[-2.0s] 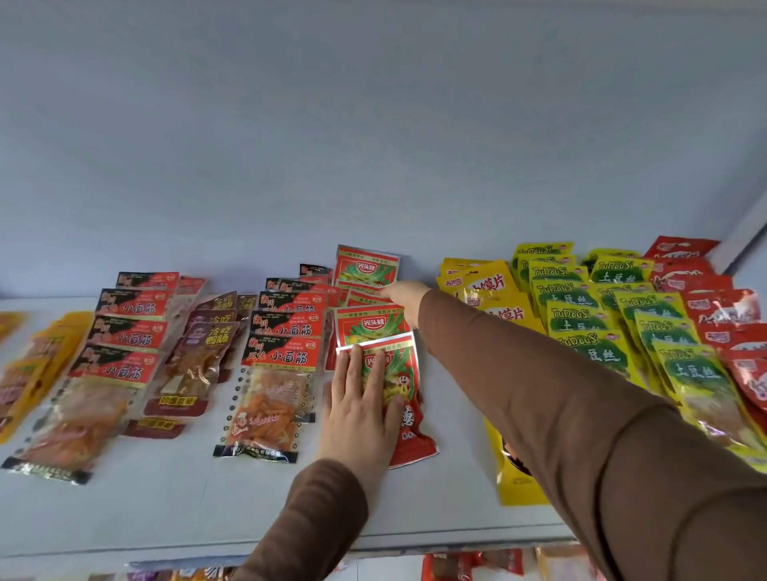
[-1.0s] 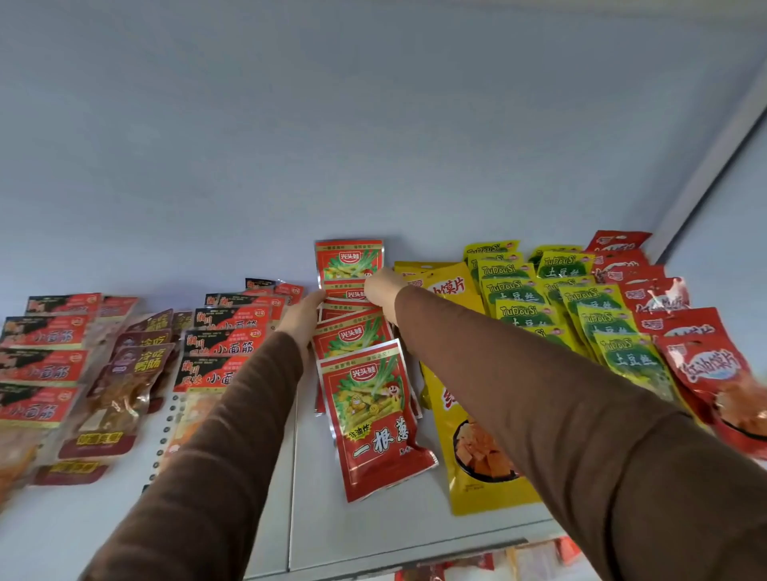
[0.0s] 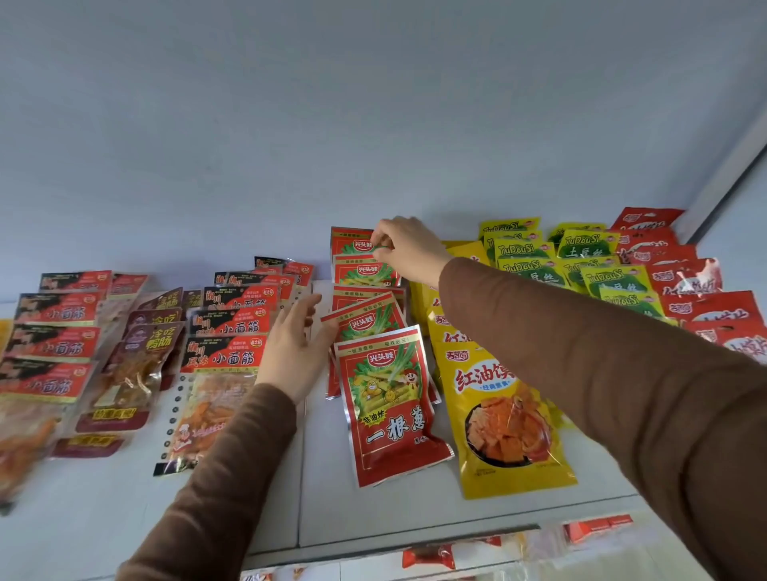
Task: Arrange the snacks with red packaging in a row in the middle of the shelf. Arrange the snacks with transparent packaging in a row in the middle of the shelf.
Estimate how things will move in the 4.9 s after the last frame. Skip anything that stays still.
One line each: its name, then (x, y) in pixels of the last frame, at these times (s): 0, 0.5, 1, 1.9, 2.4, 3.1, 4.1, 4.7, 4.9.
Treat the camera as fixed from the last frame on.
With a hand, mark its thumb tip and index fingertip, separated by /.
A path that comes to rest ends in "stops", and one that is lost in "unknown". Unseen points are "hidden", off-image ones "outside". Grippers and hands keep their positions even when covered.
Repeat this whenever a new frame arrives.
bunch of red and green snack packets: (379, 352) (375, 353) (378, 353) (382, 343) (392, 341) (388, 339) (342, 339) stops
bunch of transparent snack packets with red-black tops: (224, 362) (224, 362) (224, 362) (224, 362) (224, 362) (224, 362) (224, 358) (266, 350) (274, 350)
left hand: (334, 319)/(321, 298) (333, 320)/(331, 313) (350, 328)/(332, 308) (431, 419)/(425, 362) (385, 362)/(369, 316) (384, 363)/(365, 324) (231, 401)/(229, 352) (235, 271)/(256, 288) (254, 282)/(258, 288)
right hand: (375, 249)/(375, 243) (372, 274)/(367, 278) (364, 295)/(367, 285) (377, 291)/(371, 294) (415, 224)/(405, 226) (381, 242)/(374, 235) (216, 310)/(262, 299) (264, 313)/(280, 271) (272, 283)/(298, 266)

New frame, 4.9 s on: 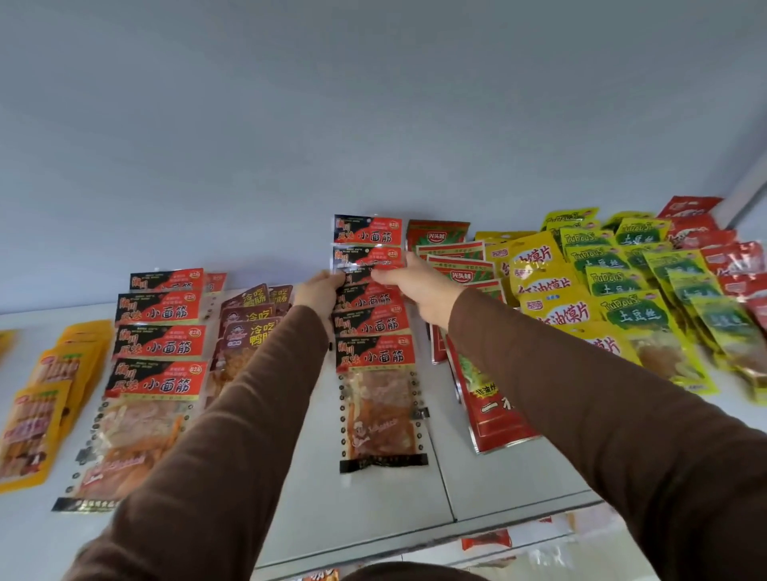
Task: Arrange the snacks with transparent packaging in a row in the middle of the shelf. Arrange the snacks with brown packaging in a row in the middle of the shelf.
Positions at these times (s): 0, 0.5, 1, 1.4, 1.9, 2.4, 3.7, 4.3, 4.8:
bunch of transparent snack packets with red-black tops: (375, 341) (376, 343) (385, 354) (389, 354) (394, 351) (404, 353) (326, 367) stops
bunch of brown snack packets: (246, 339) (246, 339) (246, 339) (246, 339) (246, 339) (246, 339) (246, 358) (290, 354) (298, 354)
left hand: (345, 276)/(350, 282) (341, 274)/(352, 279) (375, 351)/(339, 310) (360, 306)/(347, 291) (345, 326)/(318, 301) (370, 349)/(345, 325) (289, 392)/(260, 348) (265, 309)/(246, 309) (281, 305)/(276, 295)
right hand: (370, 276)/(384, 260) (387, 260)/(380, 266) (383, 259)/(380, 267) (379, 301)/(372, 274) (399, 370)/(373, 297) (411, 385)/(363, 325) (231, 293)/(259, 295) (292, 293)/(288, 274) (298, 271)/(301, 276)

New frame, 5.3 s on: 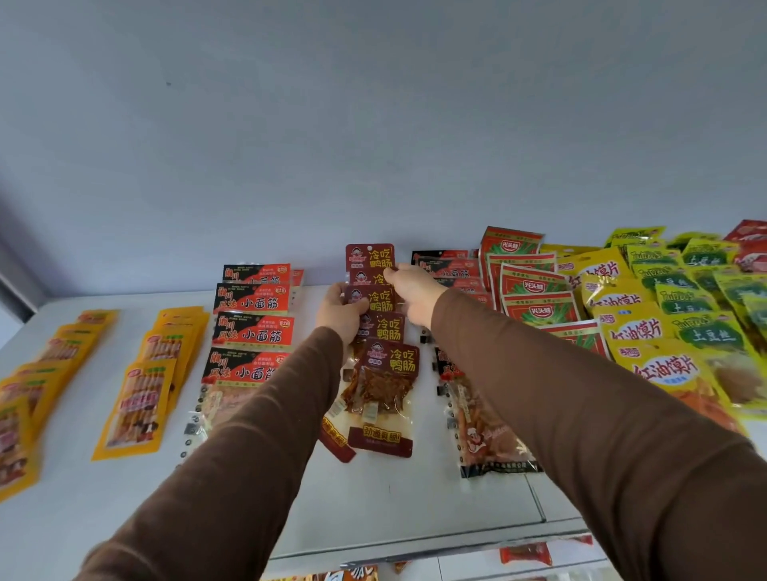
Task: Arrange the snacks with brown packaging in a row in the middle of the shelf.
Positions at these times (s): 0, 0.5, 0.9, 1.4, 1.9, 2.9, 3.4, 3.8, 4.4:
bunch of brown snack packets: (376, 347) (383, 348) (382, 352) (388, 367) (385, 367) (386, 371) (385, 364) stops
left hand: (368, 300)/(360, 290) (401, 395)/(405, 347) (377, 380)/(374, 336) (380, 416)/(360, 361) (368, 377)/(352, 367) (353, 356)/(350, 360) (351, 345)/(349, 334) (380, 347)/(352, 316) (358, 276)/(363, 278)
right hand: (387, 267)/(377, 276) (393, 282)/(384, 286) (378, 282)/(369, 259) (392, 334)/(395, 335) (404, 412)/(403, 356) (390, 354)/(398, 361) (395, 345)/(394, 329) (398, 392)/(389, 317) (399, 233)/(406, 259)

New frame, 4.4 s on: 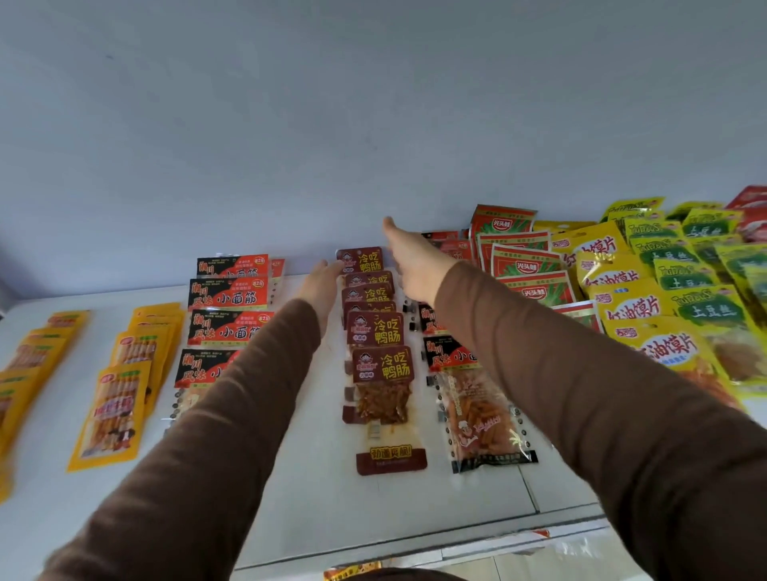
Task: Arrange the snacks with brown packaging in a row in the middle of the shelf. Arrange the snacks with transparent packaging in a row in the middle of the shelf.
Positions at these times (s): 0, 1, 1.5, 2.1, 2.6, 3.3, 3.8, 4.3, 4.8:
bunch of transparent snack packets with red-black tops: (216, 363) (216, 363) (216, 363) (216, 363) (216, 363) (225, 365) (238, 361) (278, 355) (282, 367)
left hand: (340, 265)/(347, 265) (346, 359)/(335, 332) (351, 357)/(369, 346) (348, 292)/(339, 288) (317, 338)/(313, 294) (262, 376)/(250, 331) (270, 374)/(259, 328) (242, 289)/(242, 295) (255, 272)/(256, 266)
right hand: (382, 216)/(393, 243) (367, 356)/(362, 313) (384, 431)/(380, 359) (391, 430)/(381, 357) (330, 359)/(331, 298) (231, 305)/(243, 301) (244, 297)/(253, 297) (279, 293)/(285, 290) (285, 283)/(316, 258)

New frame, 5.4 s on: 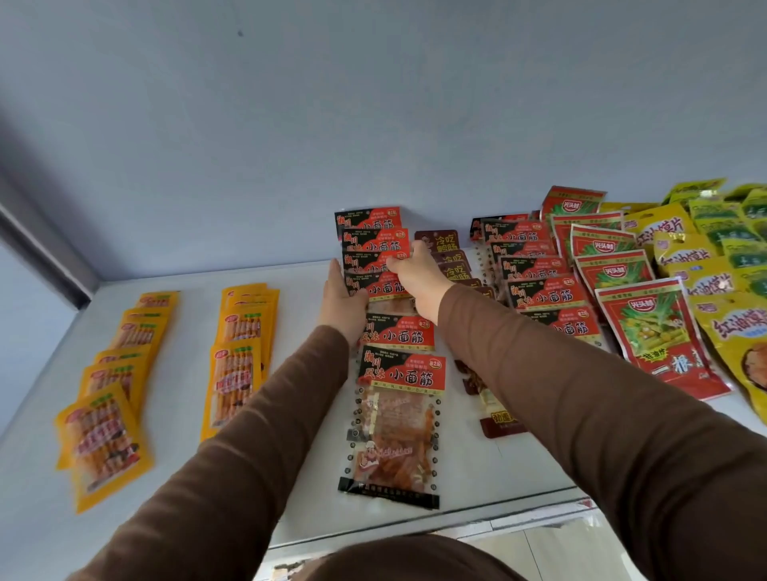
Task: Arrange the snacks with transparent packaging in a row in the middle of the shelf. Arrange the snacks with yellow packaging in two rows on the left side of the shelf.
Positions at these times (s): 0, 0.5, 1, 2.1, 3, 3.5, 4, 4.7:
bunch of transparent snack packets with red-black tops: (387, 350) (391, 358) (394, 345) (397, 342) (404, 321) stops
bunch of small yellow snack packets: (240, 357) (240, 357) (240, 357) (240, 357) (240, 357) (238, 350) (296, 321) (313, 335)
left hand: (365, 287)/(341, 257) (398, 428)/(401, 360) (412, 395)/(399, 343) (368, 281)/(342, 257) (291, 323)/(281, 278) (256, 366)/(235, 321) (320, 344)/(300, 301) (293, 281)/(292, 271)
right hand: (388, 257)/(397, 248) (414, 323)/(414, 310) (410, 291)/(404, 296) (380, 409)/(378, 318) (337, 312)/(337, 270) (231, 297)/(239, 303) (314, 265)/(310, 272) (329, 270)/(327, 267)

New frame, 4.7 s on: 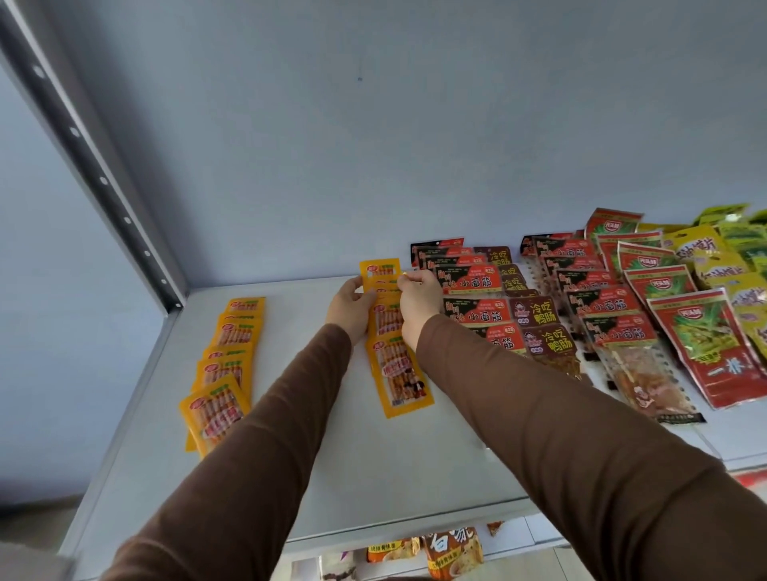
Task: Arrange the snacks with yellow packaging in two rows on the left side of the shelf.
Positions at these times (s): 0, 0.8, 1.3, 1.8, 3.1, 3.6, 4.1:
bunch of small yellow snack packets: (392, 337) (393, 345) (394, 347) (395, 351) (397, 342) (399, 352) (402, 358)
left hand: (372, 289)/(367, 280) (388, 308)/(364, 275) (383, 299)/(367, 280) (382, 310)/(360, 278) (412, 357)/(391, 316) (384, 346)/(375, 319) (393, 312)/(387, 287)
right hand: (405, 279)/(402, 276) (396, 283)/(400, 267) (394, 284)/(401, 266) (396, 284)/(396, 269) (402, 267)/(391, 266) (391, 374)/(387, 319) (388, 402)/(385, 337)

